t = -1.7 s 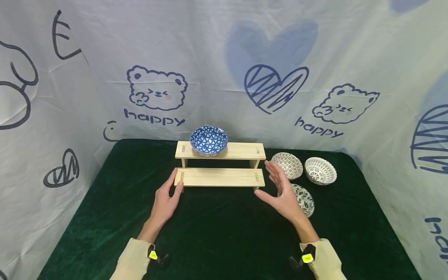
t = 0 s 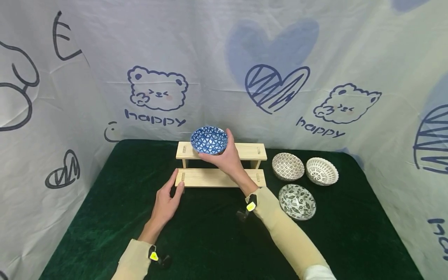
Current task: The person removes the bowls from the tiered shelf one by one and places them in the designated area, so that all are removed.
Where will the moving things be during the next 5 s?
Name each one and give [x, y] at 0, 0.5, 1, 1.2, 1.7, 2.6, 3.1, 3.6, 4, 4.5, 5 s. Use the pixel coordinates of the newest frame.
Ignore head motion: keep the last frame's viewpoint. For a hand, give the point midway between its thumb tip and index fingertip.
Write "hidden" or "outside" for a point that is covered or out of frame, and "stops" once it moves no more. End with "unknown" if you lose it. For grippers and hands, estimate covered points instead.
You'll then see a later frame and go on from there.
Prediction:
blue patterned bowl: [209, 141] [211, 141] [215, 144] [220, 146] [231, 153] [251, 159] [266, 164] [288, 171] [307, 177] [332, 188] hidden
right hand: [214, 141] [213, 141] [218, 144] [222, 146] [233, 153] [252, 159] [266, 162] [287, 169] [305, 175] [328, 185] unknown

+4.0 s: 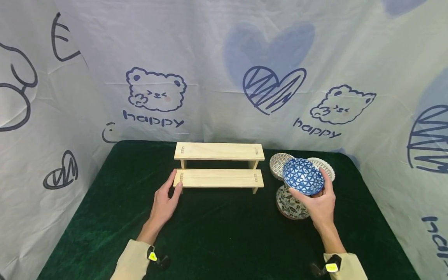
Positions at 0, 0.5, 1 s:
blue patterned bowl: [304, 177] [329, 187] hidden
right hand: [302, 175] [324, 184] unknown

